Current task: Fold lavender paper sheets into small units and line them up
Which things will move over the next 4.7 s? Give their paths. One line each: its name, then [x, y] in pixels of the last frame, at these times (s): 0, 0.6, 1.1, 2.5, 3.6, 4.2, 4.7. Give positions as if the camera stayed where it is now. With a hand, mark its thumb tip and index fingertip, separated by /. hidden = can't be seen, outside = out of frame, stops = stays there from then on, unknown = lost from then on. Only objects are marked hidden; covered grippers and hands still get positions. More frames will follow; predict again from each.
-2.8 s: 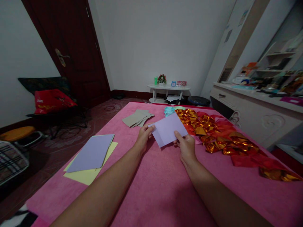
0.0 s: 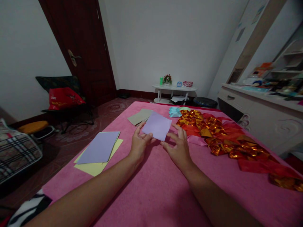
small lavender paper sheet: [157, 126] [162, 128] [164, 131] [159, 142] [160, 141] [161, 142] [162, 139]
left hand: [155, 133]/[146, 124] [156, 126]/[157, 132] [154, 121]/[148, 111] [158, 138]/[157, 132] [157, 138]/[157, 138] [157, 139]/[158, 139] [158, 139]/[160, 138]
right hand: [163, 141]/[164, 136] [175, 129]/[174, 130] [178, 124]/[176, 126] [166, 140]/[167, 131] [168, 138]/[171, 132] [168, 139]/[167, 138] [169, 139]/[167, 138]

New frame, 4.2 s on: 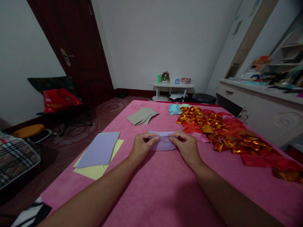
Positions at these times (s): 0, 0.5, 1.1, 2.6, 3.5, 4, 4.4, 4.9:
small lavender paper sheet: [163, 141] [164, 138] [165, 138] [169, 141] [169, 144] [167, 148] [167, 152] [167, 151]
left hand: [159, 138]/[160, 138] [160, 138]/[163, 137] [161, 140]/[163, 141] [157, 137]/[158, 139] [156, 137]/[155, 141] [155, 143]/[155, 142] [156, 148]/[164, 146] [157, 144]/[162, 142]
right hand: [170, 138]/[169, 136] [172, 137]/[170, 136] [171, 138]/[172, 137] [178, 134]/[181, 133] [178, 134]/[181, 135] [176, 140]/[180, 141] [177, 143]/[178, 144] [174, 143]/[174, 142]

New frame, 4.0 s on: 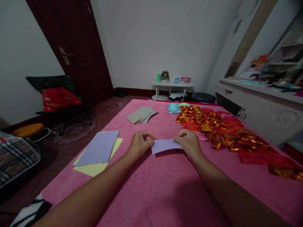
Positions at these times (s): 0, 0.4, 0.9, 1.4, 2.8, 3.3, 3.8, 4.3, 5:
small lavender paper sheet: [166, 146] [166, 150] [166, 150] [166, 145] [163, 145] [162, 144] [163, 147] [159, 140] [163, 141]
left hand: [154, 141]/[155, 140] [155, 146]/[163, 144] [157, 142]/[161, 140] [158, 137]/[159, 140] [159, 132]/[155, 137] [161, 137]/[158, 137] [165, 139]/[163, 141] [156, 132]/[154, 136] [156, 130]/[152, 127]
right hand: [175, 138]/[178, 140] [176, 142]/[177, 142] [173, 141]/[173, 140] [173, 133]/[174, 132] [169, 135]/[170, 139] [168, 136]/[169, 139] [164, 140]/[164, 143] [168, 137]/[169, 139] [167, 136]/[171, 139]

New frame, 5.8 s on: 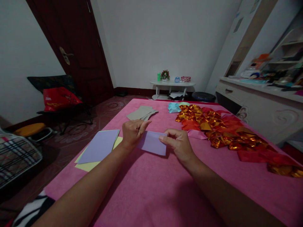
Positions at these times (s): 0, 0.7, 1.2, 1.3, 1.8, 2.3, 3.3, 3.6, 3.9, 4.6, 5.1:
small lavender paper sheet: [152, 143] [158, 138] [162, 146] [158, 143] [152, 135] [155, 138] [171, 139] [166, 138] [161, 138] [160, 129] [160, 128]
left hand: [149, 121]/[140, 133] [158, 130]/[154, 134] [157, 130]/[154, 138] [151, 127]/[147, 136] [144, 125]/[142, 132] [146, 124]/[147, 131] [154, 126]/[157, 131] [156, 131]/[155, 129] [153, 129]/[152, 128] [156, 129]/[160, 135] [156, 129]/[155, 135]
right hand: [161, 137]/[164, 143] [166, 135]/[170, 138] [163, 138]/[168, 145] [164, 136]/[168, 144] [161, 142]/[162, 129] [166, 136]/[161, 134] [179, 130]/[176, 131] [177, 132]/[175, 130] [172, 131]/[173, 126] [169, 139]/[167, 144] [173, 133]/[171, 126]

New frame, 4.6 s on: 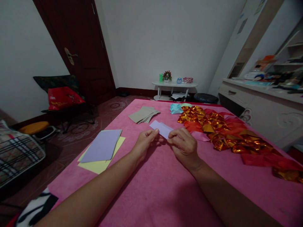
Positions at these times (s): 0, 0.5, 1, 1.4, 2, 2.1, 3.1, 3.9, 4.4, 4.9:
small lavender paper sheet: [162, 130] [162, 129] [163, 148] [166, 142] [164, 140] [166, 139] [165, 149] [165, 145] [164, 152] [165, 153]
left hand: [158, 130]/[162, 136] [158, 130]/[157, 136] [164, 134]/[161, 143] [158, 130]/[163, 130] [161, 135]/[157, 130] [159, 134]/[154, 128] [151, 155]/[163, 146] [154, 153]/[164, 151] [158, 159]/[161, 161] [156, 155]/[152, 158]
right hand: [171, 140]/[169, 145] [176, 134]/[173, 128] [166, 138]/[165, 131] [174, 131]/[173, 133] [173, 134]/[175, 128] [174, 133]/[178, 129] [184, 160]/[171, 149] [181, 160]/[176, 155] [176, 158]/[179, 164] [176, 155]/[181, 161]

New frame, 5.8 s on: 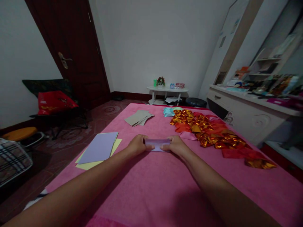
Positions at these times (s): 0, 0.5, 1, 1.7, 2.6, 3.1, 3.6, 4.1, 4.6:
small lavender paper sheet: [158, 145] [161, 131] stops
left hand: [156, 147]/[151, 145] [156, 131]/[151, 129] [159, 138]/[157, 130] [156, 131]/[154, 138] [155, 131]/[156, 132] [156, 133]/[156, 131] [152, 132]/[153, 133] stops
right hand: [161, 145]/[165, 143] [169, 132]/[173, 133] [168, 133]/[168, 129] [169, 133]/[170, 136] [169, 133]/[168, 131] [167, 135]/[168, 130] [169, 134]/[168, 135] [169, 134]/[170, 133] [171, 133]/[173, 134]

